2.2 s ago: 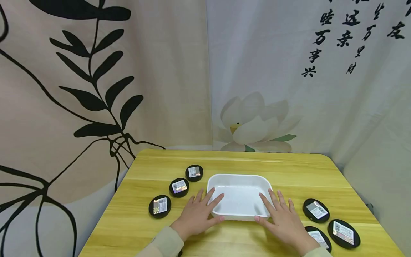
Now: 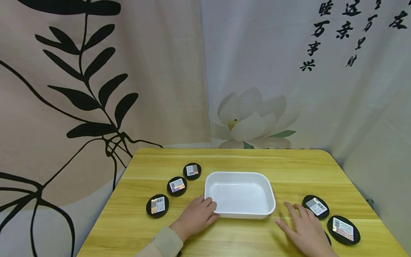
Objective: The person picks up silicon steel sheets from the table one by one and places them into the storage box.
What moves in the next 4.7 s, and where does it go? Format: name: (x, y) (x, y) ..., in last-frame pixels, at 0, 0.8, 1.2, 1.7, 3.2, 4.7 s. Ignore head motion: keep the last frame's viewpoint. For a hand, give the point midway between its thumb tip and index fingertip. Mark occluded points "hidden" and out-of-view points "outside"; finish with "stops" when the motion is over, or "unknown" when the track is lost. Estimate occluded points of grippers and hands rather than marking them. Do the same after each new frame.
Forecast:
black round disc with barcode label: (328, 239) (328, 239) (328, 239) (328, 239) (311, 235) (304, 228)
right hand: (275, 211) (289, 214) (294, 217) (299, 222) (308, 238) (304, 235)

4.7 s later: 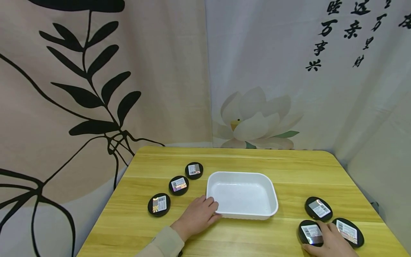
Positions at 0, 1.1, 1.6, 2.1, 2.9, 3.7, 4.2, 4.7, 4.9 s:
black round disc with barcode label: (311, 233) (303, 221) (299, 217) (295, 212) (288, 205) (279, 200) (274, 199) (271, 194) (271, 193)
right hand: (306, 237) (297, 221) (294, 215) (290, 210) (283, 204) (274, 200) (269, 199) (266, 193) (265, 192)

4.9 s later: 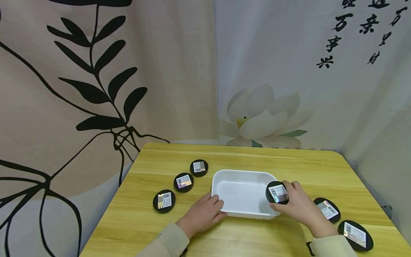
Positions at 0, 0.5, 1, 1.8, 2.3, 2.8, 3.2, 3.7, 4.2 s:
black round disc with barcode label: (277, 193) (274, 190) (268, 187) (261, 185) (257, 186) (254, 187) (250, 186) (247, 187) (244, 188)
right hand: (271, 192) (267, 190) (261, 188) (255, 186) (251, 187) (248, 187) (245, 188) (241, 188) (238, 189)

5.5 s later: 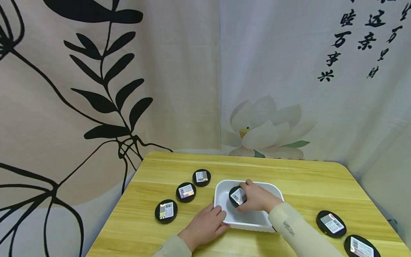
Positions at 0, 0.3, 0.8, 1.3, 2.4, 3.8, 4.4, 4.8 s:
black round disc with barcode label: (238, 196) (236, 196) (235, 196) (232, 196) (227, 199) stops
right hand: (233, 198) (231, 197) (229, 198) (228, 197) (223, 203) (224, 204) (228, 196) (236, 193)

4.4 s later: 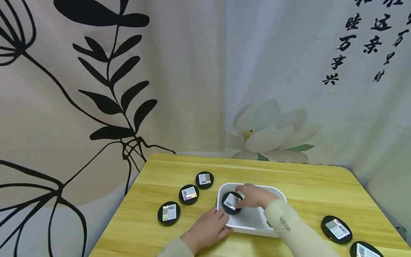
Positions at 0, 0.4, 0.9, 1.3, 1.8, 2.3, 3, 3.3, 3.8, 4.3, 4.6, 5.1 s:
right hand: (231, 199) (239, 196) (250, 198) (256, 201) (266, 204) (277, 208) (290, 211) (292, 214) (300, 219) (307, 221) (311, 221) (315, 224)

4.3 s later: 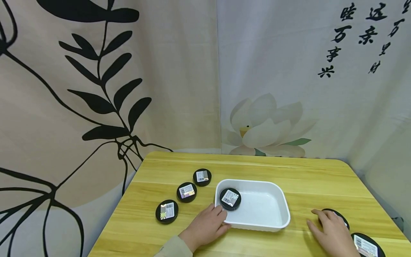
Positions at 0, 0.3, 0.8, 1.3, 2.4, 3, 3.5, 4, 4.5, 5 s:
right hand: (305, 215) (308, 215) (313, 218) (317, 217) (324, 219) (324, 221) (324, 222) (324, 222) (325, 220) (324, 217)

